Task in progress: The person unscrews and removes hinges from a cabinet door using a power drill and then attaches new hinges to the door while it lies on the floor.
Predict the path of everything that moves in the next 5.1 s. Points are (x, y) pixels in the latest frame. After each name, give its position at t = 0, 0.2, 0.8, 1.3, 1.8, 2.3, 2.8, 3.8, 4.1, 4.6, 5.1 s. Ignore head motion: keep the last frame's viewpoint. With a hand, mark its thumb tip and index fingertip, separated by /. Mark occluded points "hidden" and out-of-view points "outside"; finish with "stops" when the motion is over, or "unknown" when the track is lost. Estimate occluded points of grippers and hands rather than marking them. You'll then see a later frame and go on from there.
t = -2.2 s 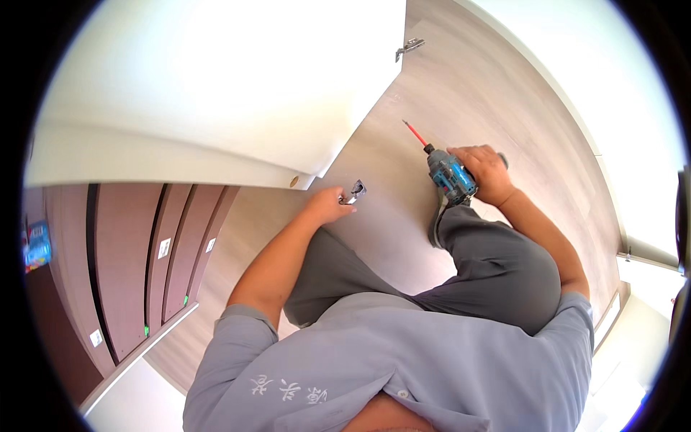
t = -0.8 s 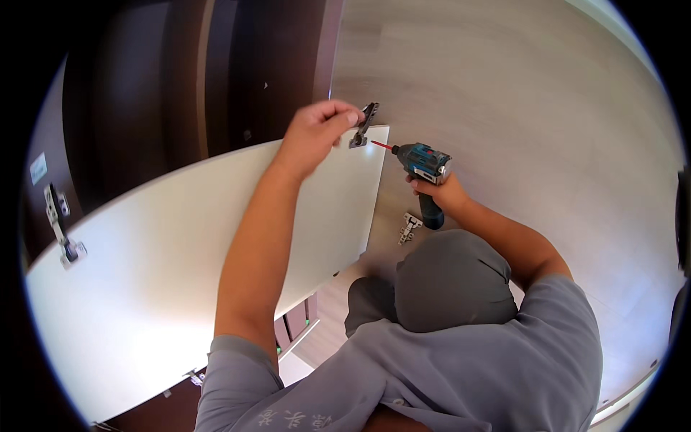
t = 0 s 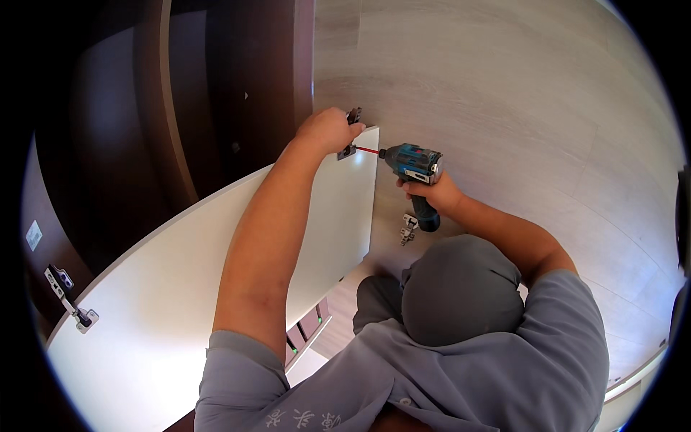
blue cordless drill with red bit: (413, 167) (415, 169) (419, 168) (425, 168) (427, 168) (391, 169) stops
metal cabinet hinge: (350, 135) (352, 136) (349, 137) (335, 124) (326, 121) (331, 133) stops
left hand: (362, 127)/(338, 134) (364, 128)/(340, 135) (357, 124)/(335, 124) (347, 156)/(345, 151) (337, 151)/(339, 148) (332, 102)/(321, 102) (345, 126)/(329, 127) (344, 122)/(328, 127) stops
right hand: (404, 188)/(401, 174) (404, 190)/(400, 176) (411, 189)/(407, 176) (416, 190)/(410, 174) (418, 192)/(412, 174) (384, 193)/(378, 178) (379, 192)/(375, 173) (378, 193)/(374, 177) (377, 194)/(375, 176) stops

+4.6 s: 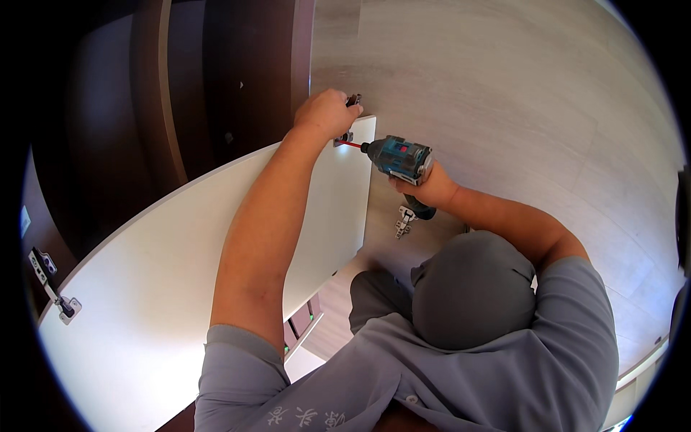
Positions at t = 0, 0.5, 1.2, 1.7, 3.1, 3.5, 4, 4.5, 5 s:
blue cordless drill with red bit: (402, 162) (400, 162) (512, 218) (523, 205) (510, 170) (534, 146) (521, 174) (524, 171) (520, 146)
metal cabinet hinge: (348, 125) (344, 125) (371, 231) (400, 235) hidden hidden hidden hidden (392, 216)
small screw: hidden hidden hidden (436, 47) (436, 47) (436, 47) (438, 104) hidden hidden
left hand: (359, 109)/(342, 113) (356, 109)/(338, 112) (363, 215)/(365, 220) (396, 238)/(399, 245) (414, 144)/(428, 144) (450, 129)/(459, 131) (439, 112)/(439, 102) (415, 176)/(417, 181) (395, 230)/(385, 223)
right hand: (390, 184)/(389, 167) (392, 185)/(392, 167) (488, 241)/(487, 205) (503, 233)/(497, 198) (503, 204)/(496, 183) (513, 177)/(507, 157) (501, 199)/(501, 172) (504, 197)/(502, 170) (506, 172)/(501, 143)

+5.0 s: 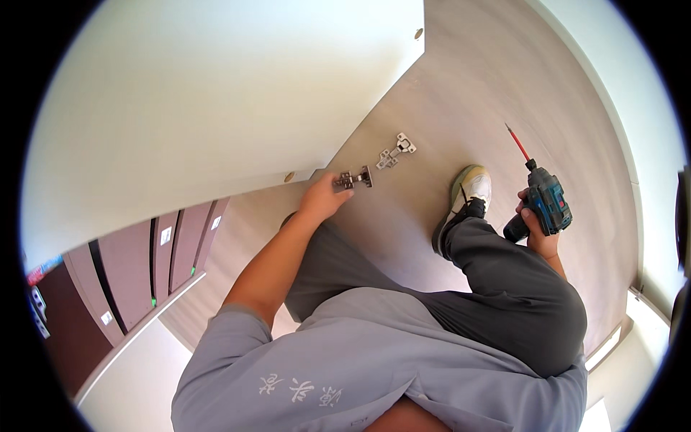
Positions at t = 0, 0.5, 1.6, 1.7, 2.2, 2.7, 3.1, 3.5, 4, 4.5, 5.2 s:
blue cordless drill with red bit: (545, 202) (552, 198) (389, 209) (384, 205) (368, 197) stops
metal cabinet hinge: (354, 178) (369, 175) (301, 175) stops
left hand: (344, 193)/(335, 180) (363, 187)/(353, 174) (322, 169)/(306, 160) (325, 169)/(308, 160) stops
right hand: (524, 210)/(529, 190) (530, 206)/(538, 185) (404, 202)/(379, 183) (399, 198)/(374, 180) (384, 190)/(359, 173) stops

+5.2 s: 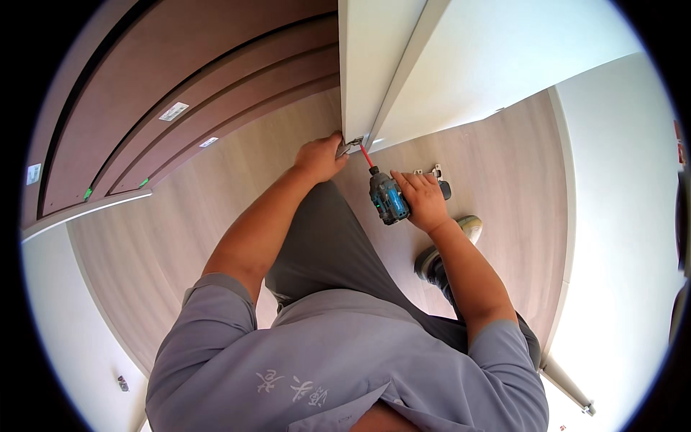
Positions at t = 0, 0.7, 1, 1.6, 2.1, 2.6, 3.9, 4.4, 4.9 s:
blue cordless drill with red bit: (390, 198) (387, 196) (388, 196) (385, 213) (376, 220) (373, 222) (410, 217) (397, 203) (391, 193)
metal cabinet hinge: (350, 146) (350, 147) (350, 147) (345, 139) (345, 139) (345, 139) (366, 144) (362, 134) (363, 136)
left hand: (346, 156)/(340, 139) (345, 157)/(340, 140) (345, 156)/(340, 139) (289, 167)/(294, 159) (310, 156)/(317, 146) (313, 158)/(321, 149) (361, 156)/(342, 132) (347, 144)/(350, 127) (345, 145)/(350, 129)
right hand: (405, 198)/(393, 171) (402, 193)/(391, 169) (404, 193)/(394, 169) (399, 212)/(385, 185) (391, 216)/(372, 191) (388, 216)/(369, 192) (418, 211)/(408, 190) (411, 204)/(402, 180) (406, 194)/(397, 171)

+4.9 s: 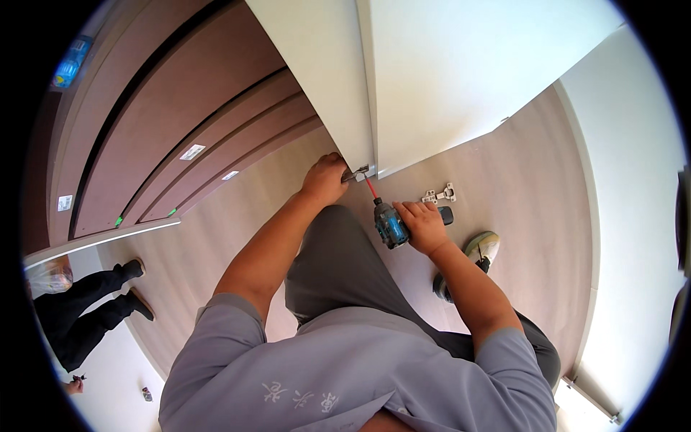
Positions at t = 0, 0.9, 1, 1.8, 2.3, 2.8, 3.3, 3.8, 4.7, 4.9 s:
blue cordless drill with red bit: (392, 225) (391, 222) (391, 222) (389, 218) (446, 249) (460, 345) (438, 349) (474, 345) (560, 245) (561, 233)
left hand: (345, 183)/(348, 166) (344, 179)/(347, 167) (344, 179)/(347, 167) (345, 178)/(348, 167) (305, 205)/(308, 197) (340, 230)/(345, 233) (364, 264)/(366, 265) (391, 259)/(395, 258) (417, 201)/(413, 186) (416, 205)/(409, 194)
right hand: (408, 224)/(396, 203) (407, 221)/(395, 201) (406, 220)/(395, 201) (405, 216)/(394, 198) (458, 239)/(444, 228) (485, 327)/(466, 311) (457, 327)/(440, 318) (499, 326)/(485, 314) (562, 249)/(568, 221) (559, 239)/(568, 211)

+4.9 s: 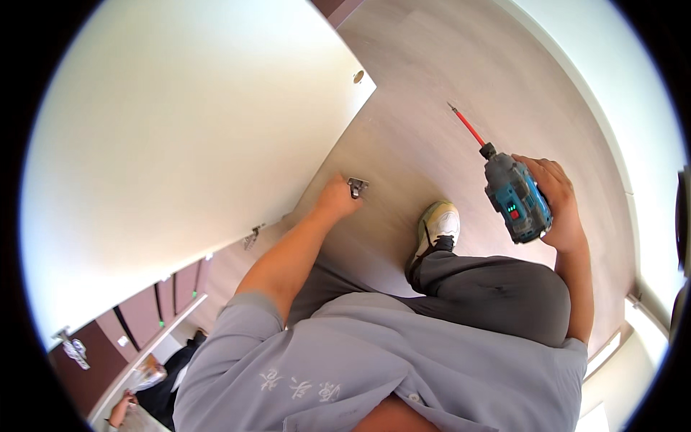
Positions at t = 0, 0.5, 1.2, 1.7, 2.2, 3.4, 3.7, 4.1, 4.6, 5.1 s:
blue cordless drill with red bit: (517, 198) (478, 156) (456, 160) (460, 161) (458, 161) (423, 153) (423, 151) (424, 152) (437, 181) (508, 178)
metal cabinet hinge: (355, 188) (386, 109) (369, 67) (369, 71) (351, 77) (377, 97) (379, 98) (374, 97) (367, 92) (367, 92)
left hand: (358, 201)/(348, 192) (374, 134)/(361, 120) (360, 68)/(348, 64) (370, 67)/(357, 57) (362, 71)/(347, 57) (402, 89)/(384, 76) (405, 90)/(387, 76) (411, 82)/(388, 83) (411, 47)/(397, 45) (431, 106)/(412, 89)
right hand: (518, 205)/(518, 158) (470, 167)/(475, 135) (454, 178)/(453, 146) (454, 179)/(455, 145) (452, 178)/(453, 145) (423, 170)/(420, 141) (425, 162)/(422, 136) (427, 164)/(424, 136) (436, 196)/(436, 168) (503, 192)/(493, 168)

